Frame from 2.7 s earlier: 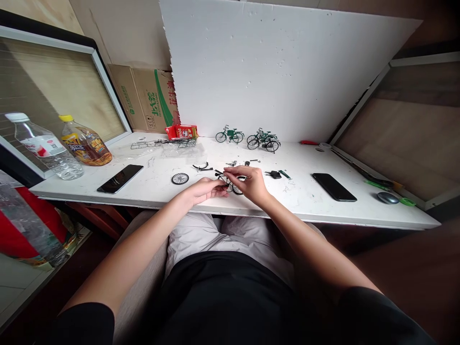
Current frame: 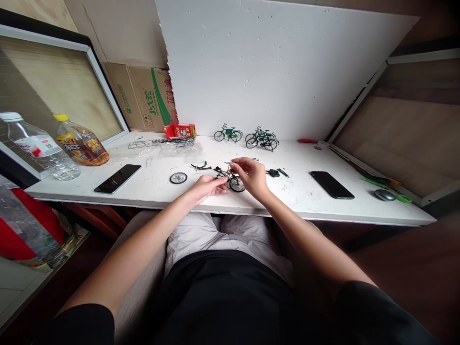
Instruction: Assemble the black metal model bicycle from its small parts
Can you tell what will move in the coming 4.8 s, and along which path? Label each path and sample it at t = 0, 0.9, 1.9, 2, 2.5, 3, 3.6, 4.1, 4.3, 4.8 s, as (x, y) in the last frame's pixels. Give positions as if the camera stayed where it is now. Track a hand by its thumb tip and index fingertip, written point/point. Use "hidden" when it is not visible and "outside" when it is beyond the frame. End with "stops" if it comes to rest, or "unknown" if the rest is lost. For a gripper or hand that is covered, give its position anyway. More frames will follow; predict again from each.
left hand: (229, 179)/(227, 183) (222, 171)/(219, 170) stops
right hand: (231, 165)/(231, 164) (235, 166)/(234, 165) (243, 166)/(235, 169) (245, 167)/(235, 170) (242, 170)/(233, 171) (234, 170)/(234, 174) (234, 167)/(237, 178) (231, 171)/(229, 173) (231, 172)/(229, 173) (235, 170)/(233, 171)

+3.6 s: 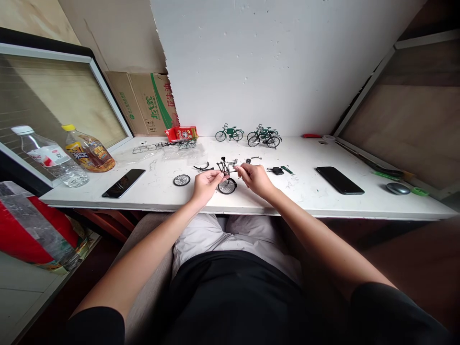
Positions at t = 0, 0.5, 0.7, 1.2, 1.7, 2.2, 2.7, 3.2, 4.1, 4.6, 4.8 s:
small thin screwdriver: (233, 172) (232, 171) (232, 172) (234, 171) (232, 172) (231, 173) (231, 174) (231, 174) (245, 165) (247, 167) (250, 168)
right hand: (235, 167)/(240, 178) (233, 171)/(232, 173) (233, 172)/(231, 173) (237, 170)/(235, 171) (235, 172)/(233, 173) (233, 175)/(233, 178) (232, 172)/(239, 183) (233, 172)/(242, 183) (247, 161)/(250, 171) (247, 161)/(254, 169) (235, 162)/(234, 175)

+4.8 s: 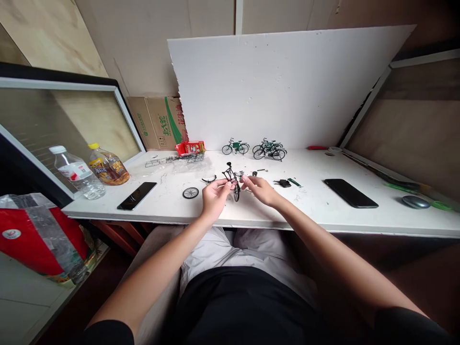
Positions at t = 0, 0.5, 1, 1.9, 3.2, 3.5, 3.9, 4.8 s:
black model bicycle frame with wheel: (233, 182) (236, 178) (236, 177) (233, 179) (234, 181) (225, 177) (222, 176) (230, 178)
small thin screwdriver: (256, 181) (267, 186) (267, 186) (267, 186) (267, 186) (267, 186) hidden hidden
left hand: (233, 181)/(229, 180) (236, 180)/(232, 179) (233, 179)/(230, 179) (228, 180)/(228, 180) (228, 184)/(234, 186) (222, 178)/(226, 180) (221, 178)/(224, 180) (231, 185)/(230, 183)
right hand: (242, 176)/(241, 188) (235, 191)/(233, 185) (240, 186)/(240, 175) (243, 186)/(240, 175) (247, 176)/(247, 166) (261, 166)/(259, 162) (255, 182)/(252, 174) (266, 177)/(269, 180)

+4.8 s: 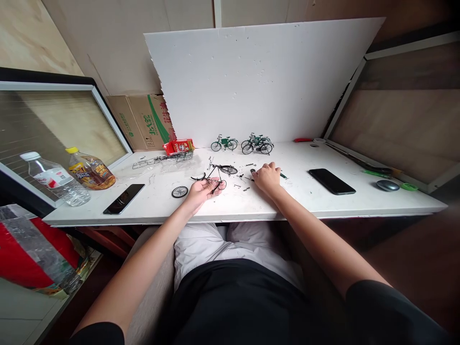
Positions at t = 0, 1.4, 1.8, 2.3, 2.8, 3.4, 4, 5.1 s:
small round black chainwheel piece: hidden hidden hidden hidden (251, 168) (245, 164) (240, 161) (231, 178)
right hand: (254, 172)/(257, 174) (255, 174)/(256, 176) (258, 174)/(254, 175) (252, 175)/(252, 176) (255, 170)/(251, 167) (230, 162)/(238, 167) (231, 161)/(235, 166) (219, 177)/(221, 181)

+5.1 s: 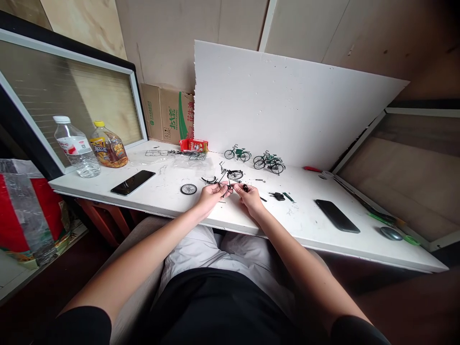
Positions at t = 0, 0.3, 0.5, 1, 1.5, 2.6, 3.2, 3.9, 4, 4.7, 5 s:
small round black chainwheel piece: (245, 188) (246, 188) (246, 188) (244, 188) (240, 189) (238, 185) (228, 187) stops

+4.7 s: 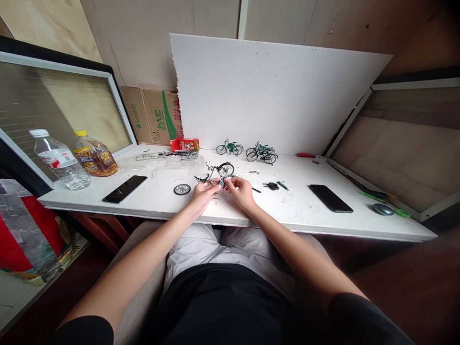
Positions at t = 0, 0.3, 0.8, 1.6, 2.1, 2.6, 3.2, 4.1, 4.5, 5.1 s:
tiny black pedal crank: hidden hidden (232, 177) (232, 177) (232, 177) (232, 177) (241, 181) (239, 175) (236, 171) (229, 178)
right hand: (226, 178)/(226, 187) (225, 178)/(227, 188) (241, 165)/(239, 178) (244, 186)/(241, 187) (244, 182)/(239, 181) (241, 183)/(237, 182) (241, 182)/(242, 185) (239, 174)/(237, 177) (236, 172)/(236, 176) (229, 179)/(228, 182)

